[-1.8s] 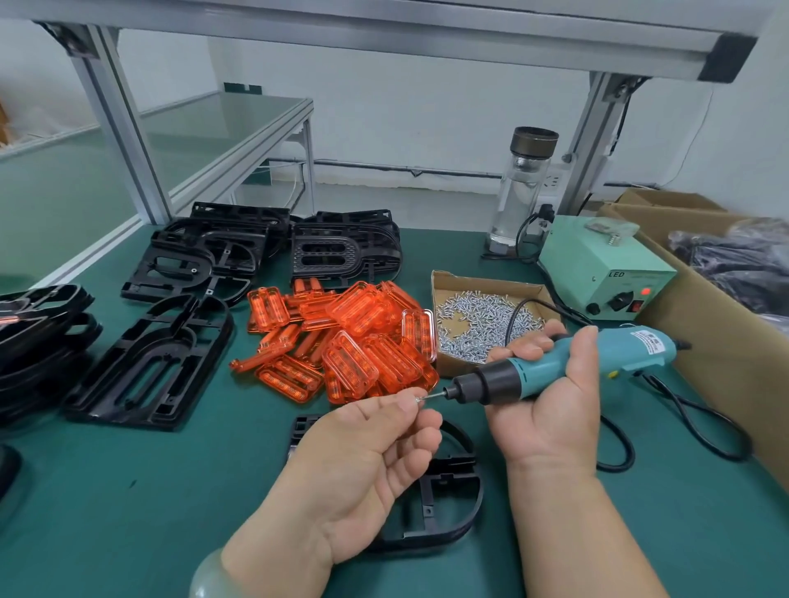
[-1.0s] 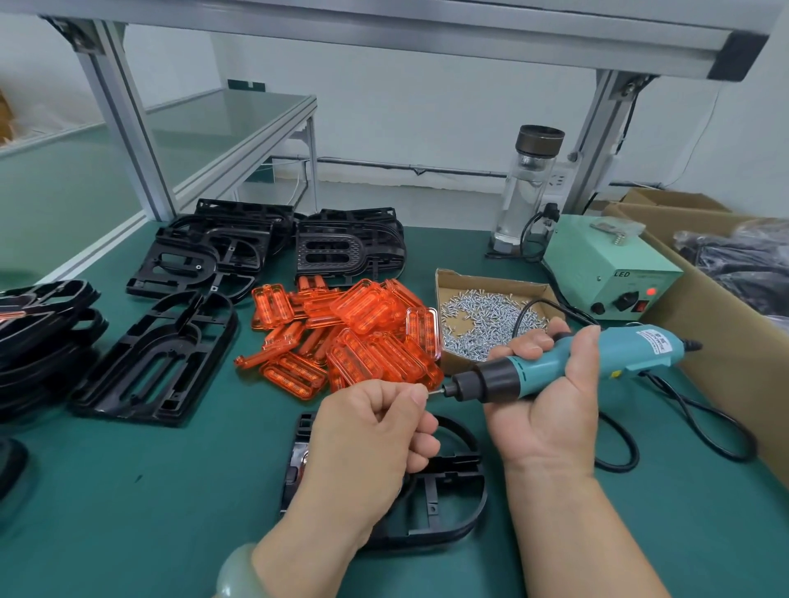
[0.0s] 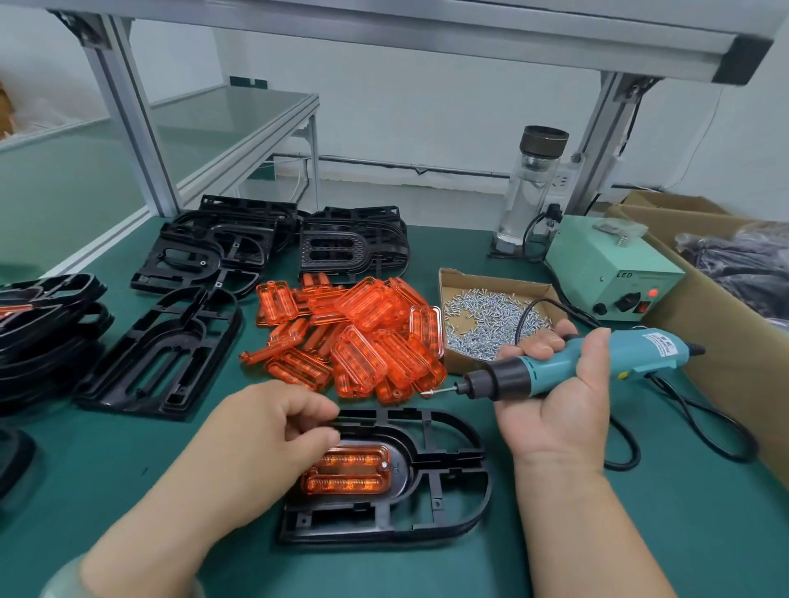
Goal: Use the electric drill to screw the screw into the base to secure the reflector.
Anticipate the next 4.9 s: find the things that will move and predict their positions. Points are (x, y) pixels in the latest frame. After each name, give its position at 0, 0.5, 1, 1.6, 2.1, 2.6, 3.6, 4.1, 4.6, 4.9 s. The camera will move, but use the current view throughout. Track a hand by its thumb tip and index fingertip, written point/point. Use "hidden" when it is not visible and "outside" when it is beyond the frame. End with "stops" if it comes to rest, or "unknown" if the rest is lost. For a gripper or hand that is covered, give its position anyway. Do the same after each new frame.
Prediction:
teal electric screwdriver: (577, 364) (578, 359) (536, 343) (504, 327) (463, 309) (410, 288) (406, 291) (428, 296) stops
black plastic base with orange reflector: (385, 477) (416, 476) (414, 490) (412, 492) (408, 493) stops
small silver screw: (427, 393) (417, 402) (370, 436) (368, 460) hidden hidden hidden hidden hidden hidden
left hand: (340, 433)/(343, 419) (372, 475)/(372, 415) (366, 492)/(364, 453) (365, 492)/(368, 452) (366, 492)/(367, 456) (380, 492)/(368, 486) (382, 488)/(389, 456) (382, 495)/(382, 484) (384, 495)/(388, 478) (382, 490)/(382, 473)
right hand: (596, 320)/(568, 328) (589, 315)/(563, 323) (501, 301)/(494, 329) (454, 305)/(457, 322) (403, 302)/(408, 300) (345, 314)/(335, 281) (327, 351)/(332, 337) (351, 340)/(348, 309) (356, 335)/(346, 305) (359, 339)/(347, 312)

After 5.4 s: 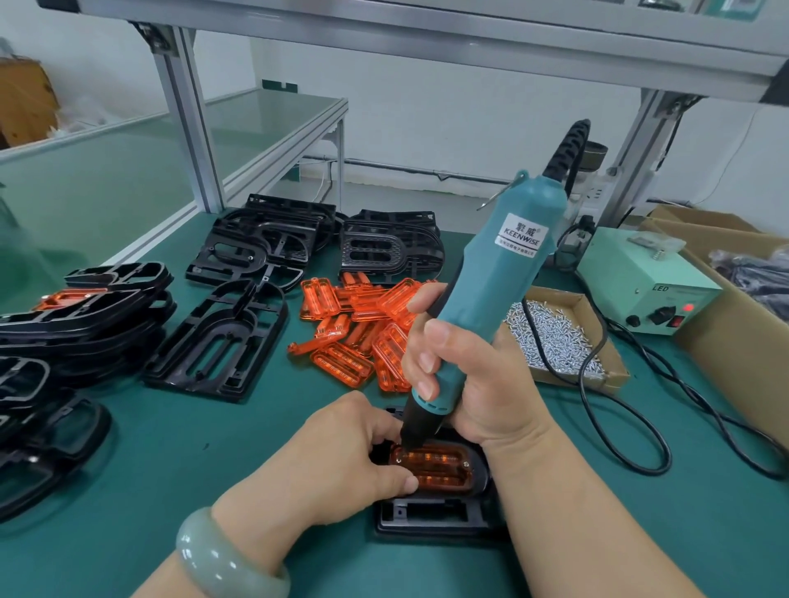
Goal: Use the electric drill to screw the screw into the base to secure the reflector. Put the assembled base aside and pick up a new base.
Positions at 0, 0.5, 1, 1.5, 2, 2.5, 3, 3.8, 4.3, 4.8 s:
teal electric screwdriver: (488, 290) (529, 260) (603, 325) (625, 351) (605, 360) (587, 367) (577, 362) stops
black plastic base with orange reflector: (450, 478) (455, 477) (434, 467) (456, 465) (414, 431) (197, 256) (116, 278) (113, 290) stops
left hand: (426, 478)/(435, 464) (425, 473)/(434, 444) (391, 457)/(398, 414) (499, 484)/(479, 385) (476, 488)/(493, 409) (186, 290)/(212, 236) (99, 315)/(148, 261) (136, 310)/(124, 232) (109, 301)/(137, 246) (141, 297)/(127, 249)
right hand: (423, 329)/(407, 308) (460, 299)/(434, 273) (582, 296)/(575, 289) (619, 317)/(605, 318) (635, 329)/(608, 321) (620, 333)/(598, 329) (608, 330)/(583, 320) (597, 327)/(573, 320) (593, 324)/(574, 319) (586, 319)/(571, 319)

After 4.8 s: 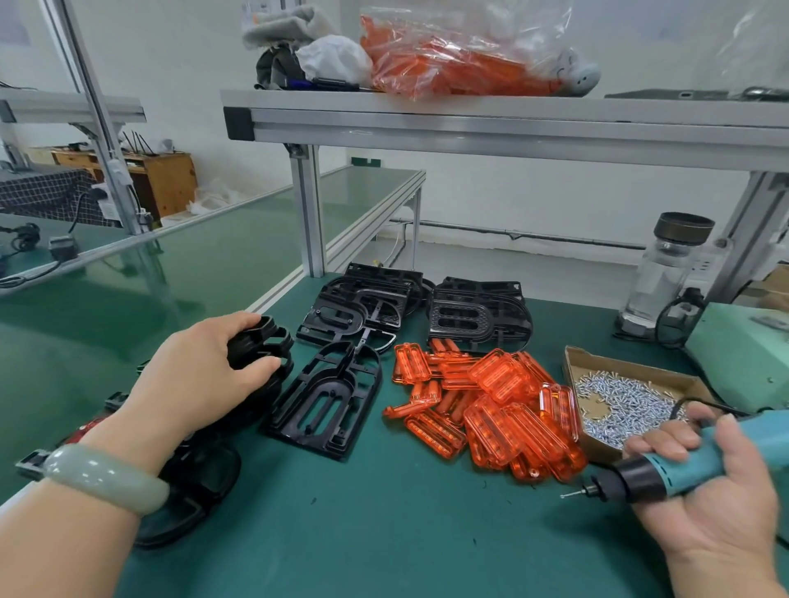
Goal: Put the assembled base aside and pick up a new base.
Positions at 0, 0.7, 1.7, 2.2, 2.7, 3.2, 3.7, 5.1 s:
teal electric screwdriver: (703, 459) (704, 459) (701, 458) (698, 457) (703, 455) (713, 438) (702, 424) (734, 457)
black plastic base with orange reflector: (244, 348) (243, 346) (213, 305) (239, 335) (227, 341) stops
black plastic base: (348, 318) (348, 318) (348, 318) (348, 318) (348, 318) (356, 306) (355, 309) (451, 429)
left hand: (276, 357)/(269, 316) (277, 350)/(259, 306) (232, 347)/(243, 331) (249, 342)/(247, 318) (334, 340)/(338, 334) (379, 325)/(381, 311) (343, 330)/(349, 335) (496, 439)/(448, 439)
right hand: (711, 412)/(692, 410) (710, 411)/(699, 414) (704, 408)/(690, 410) (701, 409)/(689, 409) (703, 409)/(687, 411) (730, 406)/(691, 394) (728, 403)/(685, 387) (742, 411)/(725, 414)

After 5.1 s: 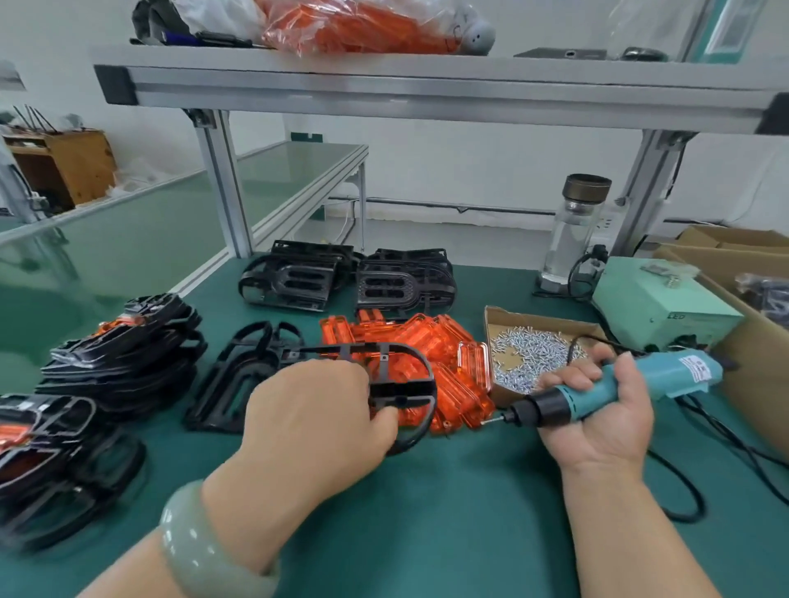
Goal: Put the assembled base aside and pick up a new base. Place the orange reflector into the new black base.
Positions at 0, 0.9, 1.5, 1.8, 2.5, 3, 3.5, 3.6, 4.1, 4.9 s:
black plastic base: (357, 392) (435, 503) (418, 497) stops
orange reflector: hidden hidden (357, 360) (347, 332) (418, 378) (400, 400) (376, 422) (381, 429) (388, 488) (393, 485)
left hand: (399, 397)/(354, 402) (466, 450)/(424, 458) (358, 363)/(353, 347) (331, 322)/(345, 318) (406, 391)/(404, 353) (393, 401)/(413, 369) (375, 394)/(395, 376) (380, 400)/(388, 393) (407, 451)/(400, 465) (407, 459)/(404, 464)

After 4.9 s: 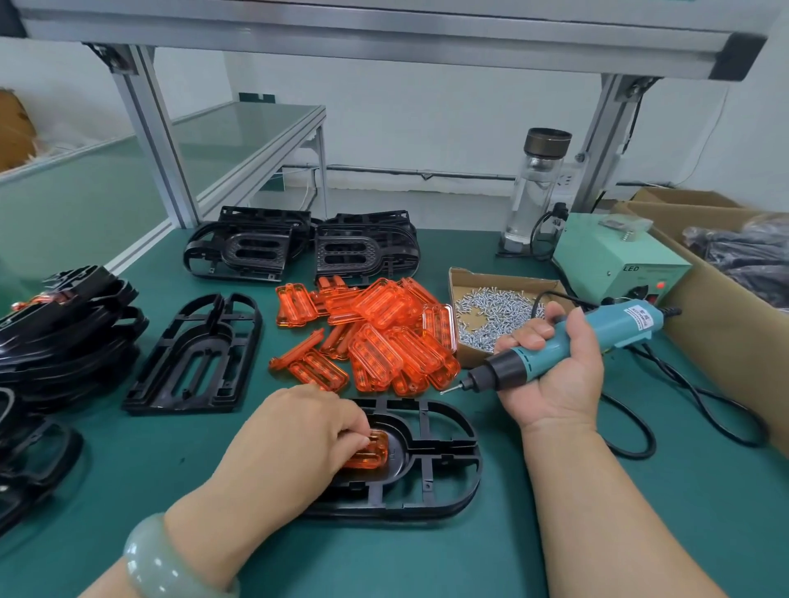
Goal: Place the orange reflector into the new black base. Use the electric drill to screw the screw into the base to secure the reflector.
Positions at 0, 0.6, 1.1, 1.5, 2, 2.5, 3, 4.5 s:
teal electric screwdriver: (567, 343) (566, 342) (570, 339) (576, 337) (570, 333) (568, 332) (564, 333) (544, 339)
orange reflector: (357, 450) (354, 454) (359, 448) (371, 429) stops
left hand: (372, 423)/(370, 429) (353, 447)/(364, 442) (362, 442)/(377, 433) (403, 355)/(415, 354) (468, 319)/(481, 322) (486, 307)/(490, 312) (442, 287)/(446, 274) (395, 369)/(407, 370)

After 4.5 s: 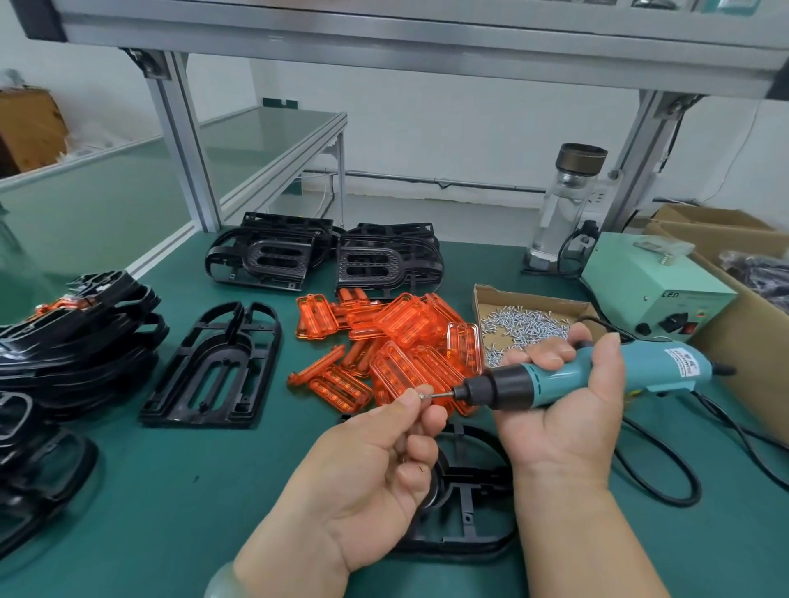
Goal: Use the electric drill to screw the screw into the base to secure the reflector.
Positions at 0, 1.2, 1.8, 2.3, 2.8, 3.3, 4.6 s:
teal electric screwdriver: (586, 372) (593, 376) (591, 378) (606, 375) (602, 354) (594, 330) (521, 290)
black plastic base: (438, 493) (438, 493) (438, 493) (419, 492) (436, 492) stops
orange reflector: (412, 478) (412, 478) (412, 478) (389, 485) (404, 488) stops
small silver screw: (425, 397) (432, 399) (437, 401) (431, 420) (436, 459) (439, 473) hidden
left hand: (426, 398)/(440, 401) (422, 382)/(434, 427) (431, 386)/(441, 423) (391, 464)/(405, 455) (407, 458)/(421, 447) (406, 455)/(420, 447) (417, 458)/(421, 452)
right hand: (609, 331)/(582, 334) (603, 329)/(585, 335) (602, 334)/(584, 337) (592, 320)/(588, 336) (557, 318)/(566, 335) (526, 314)/(536, 326) (444, 328)/(446, 310)

